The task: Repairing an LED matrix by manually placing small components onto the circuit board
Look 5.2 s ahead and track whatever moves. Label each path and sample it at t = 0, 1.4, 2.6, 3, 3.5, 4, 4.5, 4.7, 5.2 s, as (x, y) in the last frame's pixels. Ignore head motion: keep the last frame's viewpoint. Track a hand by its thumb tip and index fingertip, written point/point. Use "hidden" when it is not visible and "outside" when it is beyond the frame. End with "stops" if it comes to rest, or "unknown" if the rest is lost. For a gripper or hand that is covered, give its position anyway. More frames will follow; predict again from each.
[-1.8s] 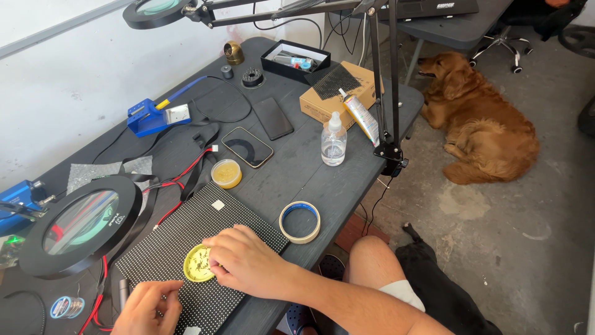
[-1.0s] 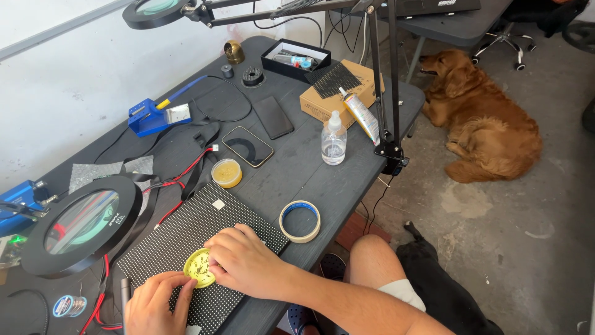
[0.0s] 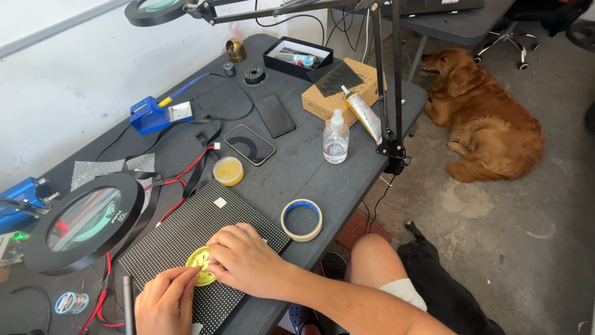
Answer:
left hand: (192, 276)/(196, 267) (176, 295)/(172, 289) (185, 299)/(181, 296) stops
right hand: (211, 265)/(218, 260) outside/(188, 331) (197, 329)/(201, 333) (199, 328)/(197, 331) (195, 327)/(203, 334) (200, 326)/(195, 331) (196, 328)/(196, 331) (194, 327)/(201, 334) (197, 328)/(196, 333)

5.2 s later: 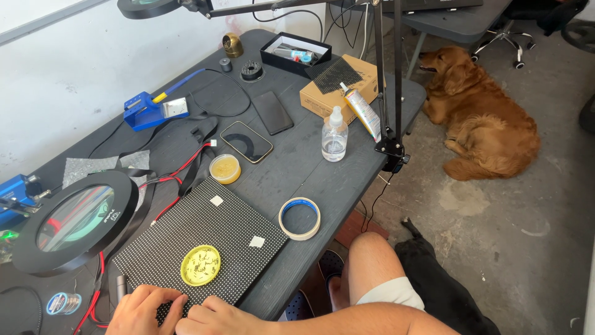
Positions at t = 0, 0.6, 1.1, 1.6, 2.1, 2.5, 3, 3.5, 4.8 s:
left hand: (183, 301)/(177, 296) (182, 299)/(177, 296) (183, 299)/(177, 294) (183, 299)/(177, 296) (182, 300)/(177, 296) (183, 299)/(177, 296) (182, 301)/(178, 295) (183, 300)/(177, 303) (159, 310)/(149, 317)
right hand: (195, 329)/(194, 334) (194, 330)/(191, 334) (193, 328)/(195, 334) (192, 332)/(191, 334) (195, 329)/(192, 334) (192, 330)/(180, 333) (195, 330)/(183, 329) outside outside

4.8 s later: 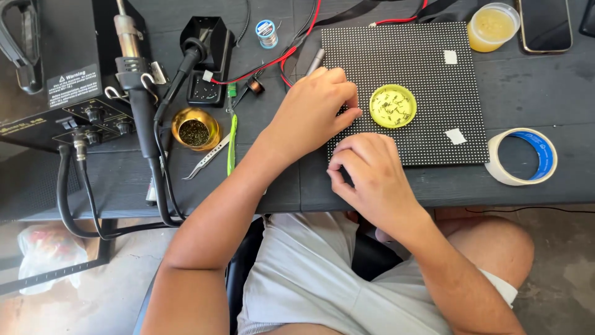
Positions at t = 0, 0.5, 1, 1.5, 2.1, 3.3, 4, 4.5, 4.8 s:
small yellow dish of tiny components: (392, 106) (392, 106) (392, 106) (392, 106) (392, 106) (382, 80) (377, 67) stops
left hand: (353, 113)/(344, 112) (335, 97)/(328, 96) (325, 146)/(324, 144) (323, 143)/(321, 146) (348, 114)/(342, 115) (350, 96)/(368, 87) (332, 66)/(344, 49) (338, 95)/(345, 93) (340, 144)/(338, 136)
right hand: (333, 165)/(340, 170) (417, 106)/(418, 108) (394, 130)/(398, 123) (389, 141)/(392, 132) (400, 138)/(403, 123) (412, 121)/(406, 106) (405, 157)/(430, 107) (336, 169)/(351, 147) (339, 168)/(355, 145)

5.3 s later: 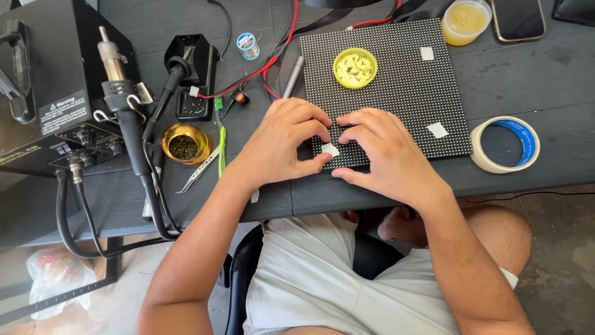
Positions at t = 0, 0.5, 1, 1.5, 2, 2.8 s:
left hand: (332, 157)/(325, 142) (334, 156)/(330, 149) (341, 155)/(334, 148) (344, 154)/(343, 149) (347, 147)/(345, 148) (343, 142)/(345, 144)
right hand: (336, 173)/(344, 145) (338, 171)/(347, 143) (334, 173)/(348, 146) (351, 183)/(366, 143) (356, 173)/(366, 142) (356, 169)/(368, 143)

